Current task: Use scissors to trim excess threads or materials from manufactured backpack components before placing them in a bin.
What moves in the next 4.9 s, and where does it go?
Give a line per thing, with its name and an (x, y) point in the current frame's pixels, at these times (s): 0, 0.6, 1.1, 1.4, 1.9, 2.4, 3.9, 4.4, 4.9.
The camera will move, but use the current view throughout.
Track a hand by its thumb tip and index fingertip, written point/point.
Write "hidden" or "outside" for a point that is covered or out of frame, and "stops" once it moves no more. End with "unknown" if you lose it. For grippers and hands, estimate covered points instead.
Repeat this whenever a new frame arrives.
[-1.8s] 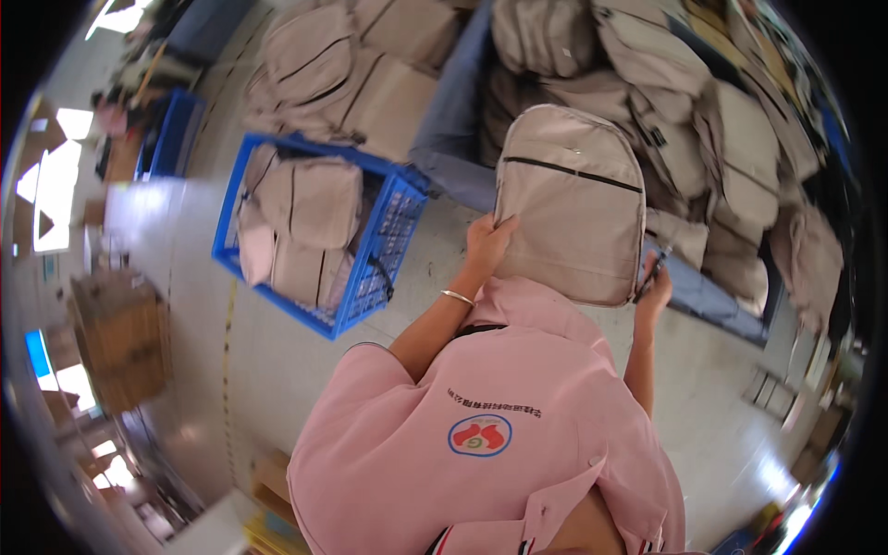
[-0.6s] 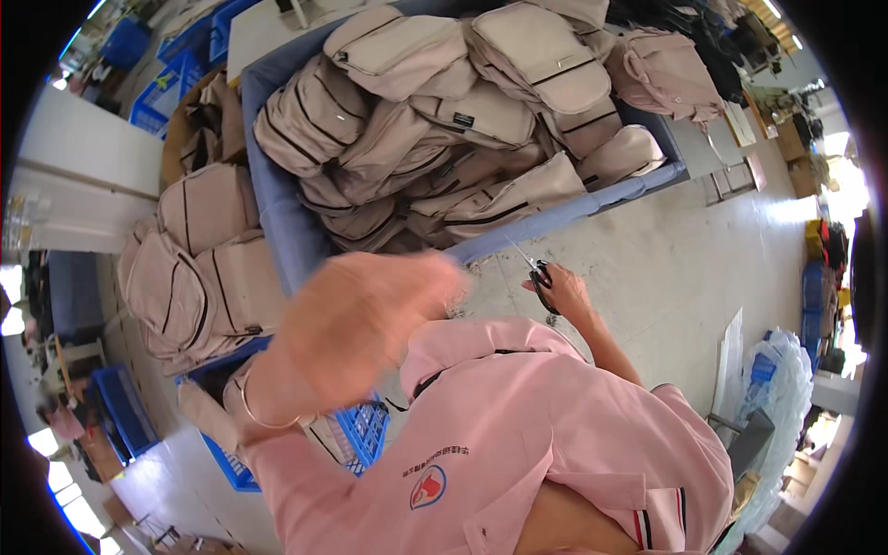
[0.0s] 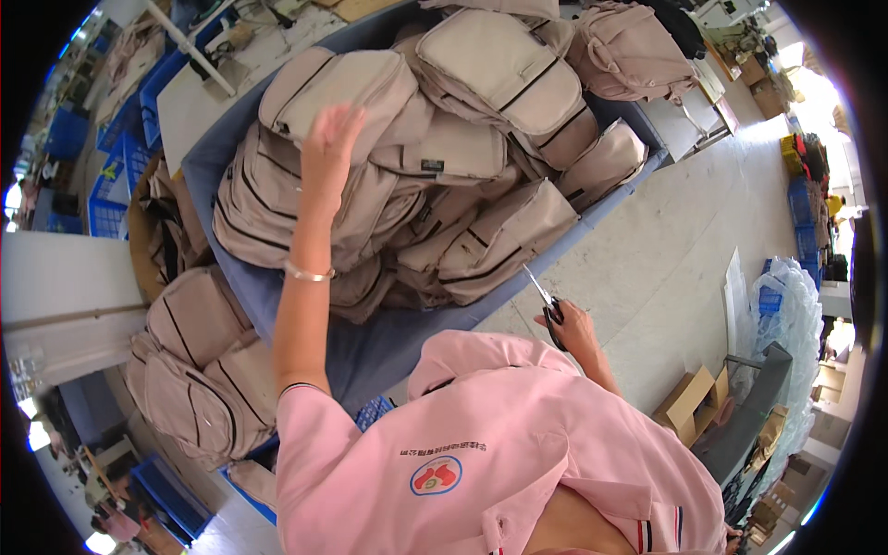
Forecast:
black-handled scissors: (549, 307) (567, 328) (596, 298) (580, 312) (575, 312) (564, 299) (535, 310) (508, 283) (495, 289)
beige backpack: (344, 97) (354, 100) (509, 289) (489, 300) (483, 294) (481, 292) (450, 327) stops
left hand: (358, 115)/(353, 111) (332, 134)/(320, 133) (451, 352)/(441, 324) (455, 373)/(442, 353) (456, 362)/(444, 347) (457, 363)/(446, 349) (449, 247)/(447, 240) (442, 248)/(443, 237) (441, 254)/(440, 243)
right hand: (537, 320)/(559, 320) (555, 338)/(575, 344) (592, 292)/(587, 295) (572, 310)/(575, 315) (565, 327)/(585, 314) (556, 312)/(576, 312) (527, 325)/(540, 321) (504, 307)/(522, 288) (493, 313)/(510, 304)

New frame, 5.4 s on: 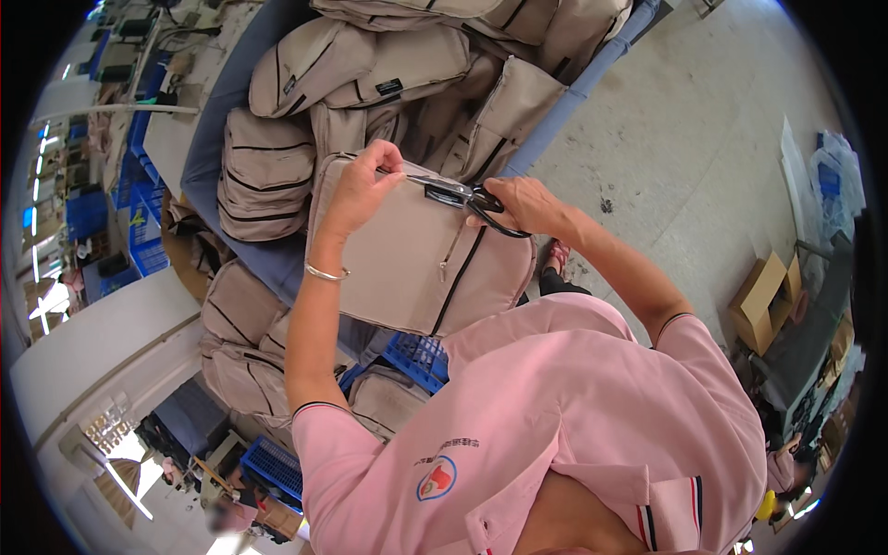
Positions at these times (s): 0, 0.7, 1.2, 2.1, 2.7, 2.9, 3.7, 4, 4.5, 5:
black-handled scissors: (473, 196) (492, 235) (554, 223) (596, 210) (583, 196) (582, 196) (576, 176) (578, 169) (596, 174) (519, 201)
beige backpack: (419, 250) (418, 249) (401, 254) (495, 206) (497, 204) (495, 204) (494, 209) (493, 206) (449, 255) (422, 285)
left hand: (402, 176)/(396, 164) (324, 218)/(336, 221) (265, 259)/(275, 251) (547, 283)/(541, 282) (548, 283)/(543, 280) (548, 283)/(543, 280) (547, 286)/(543, 284) (468, 299)/(460, 296) (396, 341)/(392, 333) (345, 254)/(338, 251)
right hand: (473, 222)/(502, 205) (505, 243)/(516, 233) (539, 237)/(554, 226) (586, 231)/(609, 215) (575, 213)/(599, 218) (573, 211)/(598, 216) (562, 193)/(586, 193) (566, 193)/(580, 193) (576, 188)/(577, 188) (509, 229)/(511, 217)

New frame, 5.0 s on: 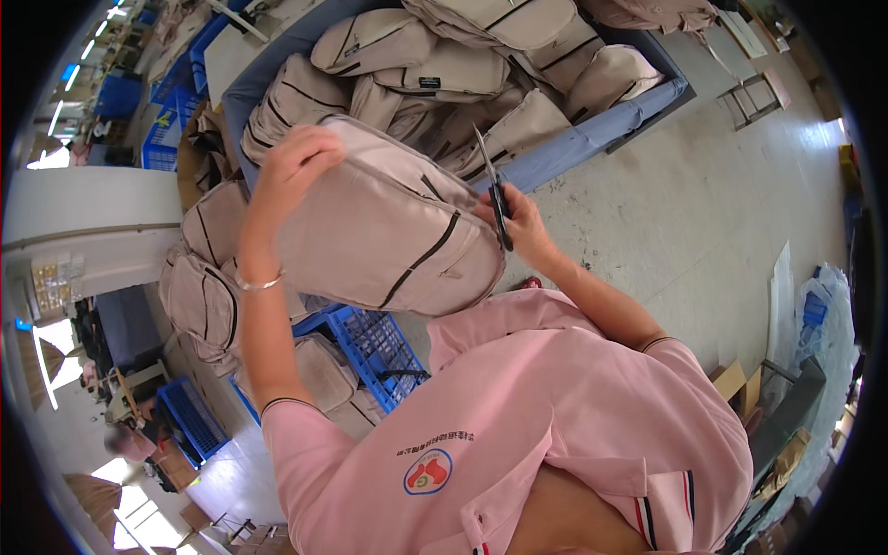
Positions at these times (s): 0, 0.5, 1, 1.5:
black-handled scissors: (497, 191) (499, 229) (479, 219) (481, 220)
left hand: (340, 158)/(335, 156) (414, 134)/(411, 135) (413, 138)/(411, 138) (416, 141)/(414, 140)
right hand: (480, 211)/(486, 204) (489, 242)/(511, 234) (467, 238)/(492, 231) (467, 238)/(493, 234)

